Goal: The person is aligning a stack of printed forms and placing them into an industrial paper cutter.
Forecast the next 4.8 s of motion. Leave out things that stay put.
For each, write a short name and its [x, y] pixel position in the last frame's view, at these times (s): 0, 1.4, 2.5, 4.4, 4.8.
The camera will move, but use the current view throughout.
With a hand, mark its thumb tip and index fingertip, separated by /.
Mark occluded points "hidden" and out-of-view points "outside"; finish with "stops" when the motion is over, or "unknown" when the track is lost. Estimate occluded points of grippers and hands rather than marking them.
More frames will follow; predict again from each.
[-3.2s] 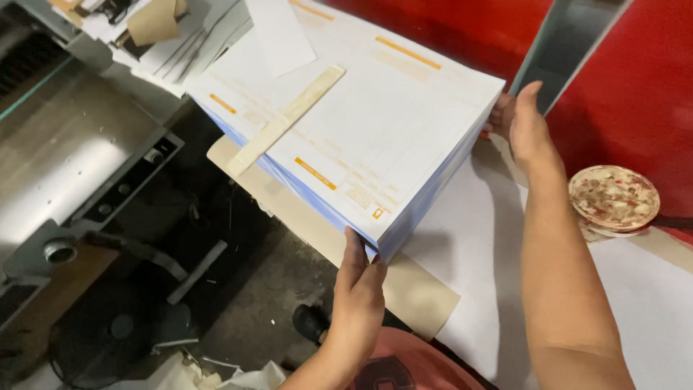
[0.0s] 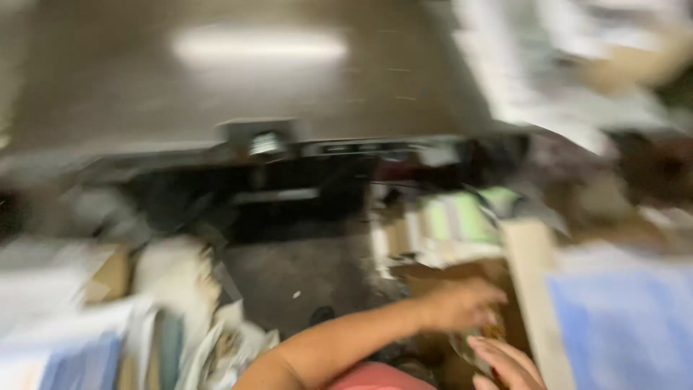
left hand: [486, 316]/[498, 296] [527, 259]/[545, 225] outside outside/[687, 297] outside
right hand: [484, 371]/[486, 345] outside outside outside unknown

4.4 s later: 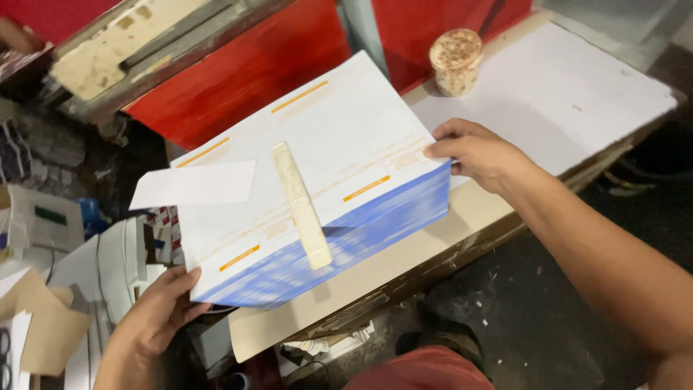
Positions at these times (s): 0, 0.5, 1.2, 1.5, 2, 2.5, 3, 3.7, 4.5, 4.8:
left hand: [194, 267]/[201, 275] [181, 280]/[152, 292] outside outside outside outside outside outside outside outside

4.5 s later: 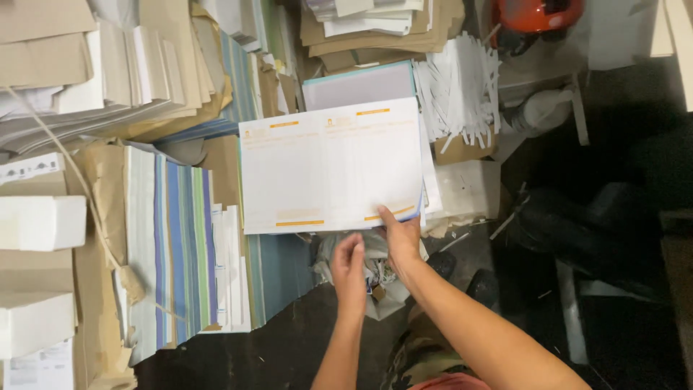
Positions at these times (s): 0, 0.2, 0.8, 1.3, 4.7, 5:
sheaf of white and orange printed forms with blue edges: [330, 168] [338, 172] [342, 256] [528, 312] [637, 301] [661, 320]
left hand: [361, 248]/[360, 236] [306, 270]/[338, 248] unknown
right hand: [382, 210]/[396, 201] [391, 213]/[399, 203] [442, 301]/[443, 272] outside outside outside

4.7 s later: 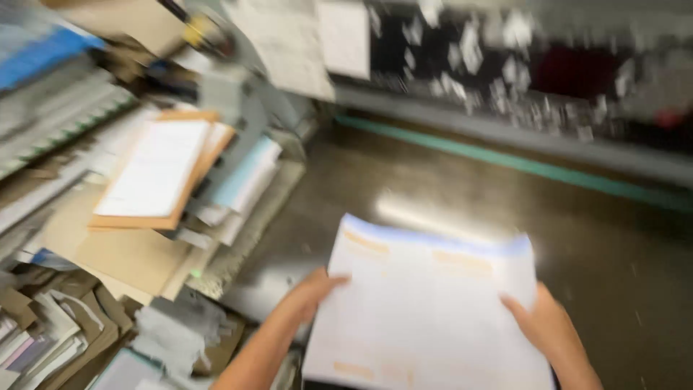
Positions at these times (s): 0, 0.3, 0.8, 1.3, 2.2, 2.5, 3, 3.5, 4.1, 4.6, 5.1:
sheaf of white and orange printed forms with blue edges: [428, 309] [427, 315] [461, 244] [469, 254] [433, 263] [423, 268] [439, 271] [442, 283] [457, 280] [445, 268] [436, 225]
left hand: [347, 282]/[348, 279] [341, 273]/[344, 275] [305, 245]/[314, 233] [318, 240]/[309, 210] [298, 249]/[291, 220] [285, 252]/[284, 234] [295, 252]/[289, 228] [313, 260]/[300, 222] [318, 266]/[315, 243] [341, 229]/[340, 221] [397, 172]/[384, 145]
right hand: [510, 300]/[520, 292] [515, 293]/[515, 290] [590, 307]/[594, 278] [624, 306]/[619, 287] [585, 308]/[598, 287] [608, 312]/[595, 291] [591, 340]/[600, 293] [603, 326]/[603, 297] [613, 342]/[607, 324] [553, 336]/[553, 322] [478, 273]/[468, 267]

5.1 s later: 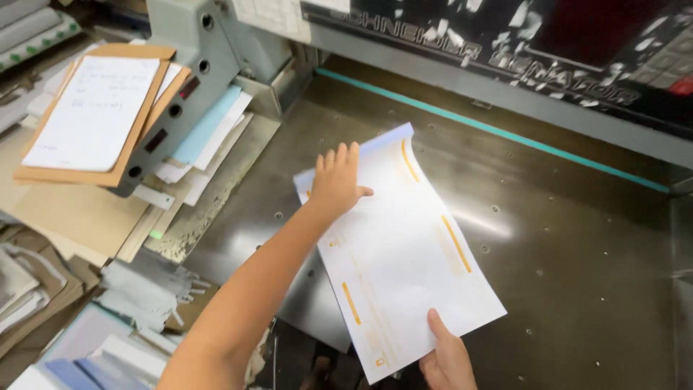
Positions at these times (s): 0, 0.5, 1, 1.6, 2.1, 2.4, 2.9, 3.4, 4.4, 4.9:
sheaf of white and orange printed forms with blue edges: [398, 255] [418, 242] [412, 304] [406, 314] [416, 303] [468, 317] [463, 380] outside [474, 370] [442, 333]
left hand: [365, 190]/[354, 159] [376, 304]/[372, 297] [358, 327]/[355, 318] [359, 281]/[357, 278] [330, 297]/[345, 288] [377, 346]/[359, 290] outside/[348, 355] outside/[350, 369] outside/[354, 373] outside/[336, 352]
right hand: [435, 314]/[430, 303] [468, 316]/[454, 299] [468, 329]/[467, 306] [444, 283]/[449, 279] [498, 314]/[488, 297] [554, 339]/[557, 299] [586, 368]/[566, 333] [583, 384]/[571, 342] [558, 383]/[556, 351] [498, 366]/[515, 331]

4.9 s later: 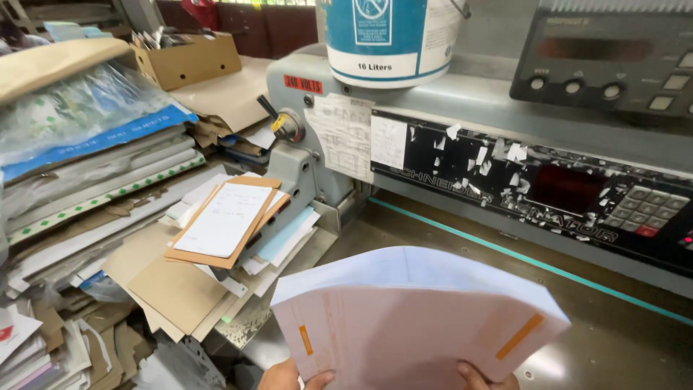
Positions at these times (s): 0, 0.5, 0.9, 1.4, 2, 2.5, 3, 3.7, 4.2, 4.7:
sheaf of white and orange printed forms with blue edges: [412, 325] [403, 386] [374, 371] [372, 338] [385, 349] [381, 364] [407, 319] [418, 351] [413, 342] [419, 332]
left hand: [329, 372]/[327, 337] outside outside [334, 373]/[336, 370] [292, 291]/[293, 290] [323, 293]/[329, 293] [304, 287]/[315, 281] [314, 310]/[316, 293] [305, 312]/[305, 293] [322, 308]/[325, 300]
right hand: [463, 361]/[473, 330] [408, 327]/[413, 317] [440, 304]/[448, 286] [467, 360]/[441, 360] [464, 371]/[466, 354] [482, 357]/[468, 364] [515, 387]/[523, 373] outside outside outside

